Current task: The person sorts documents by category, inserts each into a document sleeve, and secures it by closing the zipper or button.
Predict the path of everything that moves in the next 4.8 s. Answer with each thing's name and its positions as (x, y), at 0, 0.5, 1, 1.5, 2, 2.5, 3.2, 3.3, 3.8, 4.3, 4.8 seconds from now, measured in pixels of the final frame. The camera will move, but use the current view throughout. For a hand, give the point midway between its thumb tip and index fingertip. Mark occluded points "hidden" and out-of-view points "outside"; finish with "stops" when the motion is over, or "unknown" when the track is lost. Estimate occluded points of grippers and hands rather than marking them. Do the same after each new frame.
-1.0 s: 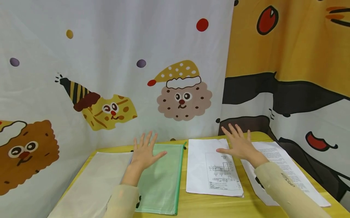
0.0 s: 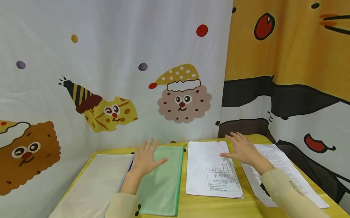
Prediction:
green zipper document sleeve: (159, 178) (159, 178) (159, 178) (159, 178) (159, 178) (159, 178) (159, 178) (159, 178) (159, 178) (159, 178) (155, 164)
left hand: (163, 150) (164, 154) (167, 159) (169, 162) (172, 168) (175, 172) (181, 177) (182, 178) (179, 184) (179, 187) (177, 189)
right hand: (225, 146) (227, 147) (232, 151) (235, 151) (236, 153) (240, 154) (243, 156) unknown

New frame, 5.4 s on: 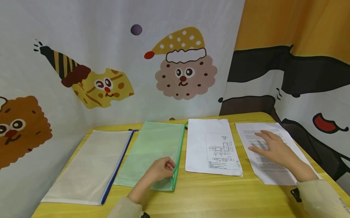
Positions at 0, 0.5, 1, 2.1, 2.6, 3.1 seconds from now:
left hand: (174, 172) (171, 170) (170, 173) (165, 168) stops
right hand: (255, 142) (259, 142) (263, 142) (284, 141) (293, 142) (304, 145)

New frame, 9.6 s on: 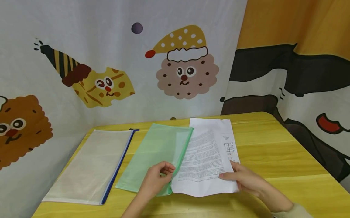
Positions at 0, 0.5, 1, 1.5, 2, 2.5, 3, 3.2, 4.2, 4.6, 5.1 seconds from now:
white printed text document: (200, 160) (199, 158) (197, 158) (195, 159) (193, 160) (192, 158) (191, 159) (189, 159) (184, 156) (179, 156) (176, 155)
left hand: (175, 173) (176, 173) (176, 178) (171, 184) (170, 181) (169, 178) stops
right hand: (219, 170) (215, 167) (212, 165) (211, 166) (207, 170) (204, 175) (202, 175) (201, 174) (193, 169) (195, 162) (196, 158)

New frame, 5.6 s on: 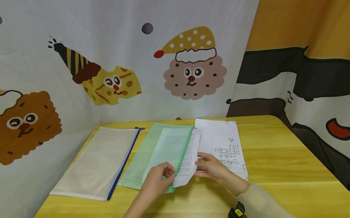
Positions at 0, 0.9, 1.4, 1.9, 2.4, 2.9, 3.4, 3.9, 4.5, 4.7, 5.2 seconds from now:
white printed text document: (174, 155) (168, 155) (165, 155) (163, 155) (162, 155) (161, 155) stops
right hand: (195, 159) (188, 158) (186, 158) (184, 158) (183, 158) (181, 159) (179, 159) stops

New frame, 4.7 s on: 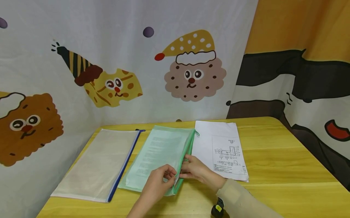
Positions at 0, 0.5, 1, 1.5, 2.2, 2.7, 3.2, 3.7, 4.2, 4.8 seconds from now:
right hand: (178, 162) (178, 163) (179, 163) (181, 163) (185, 162) (186, 162) (188, 163) (189, 161) (192, 155) (194, 144)

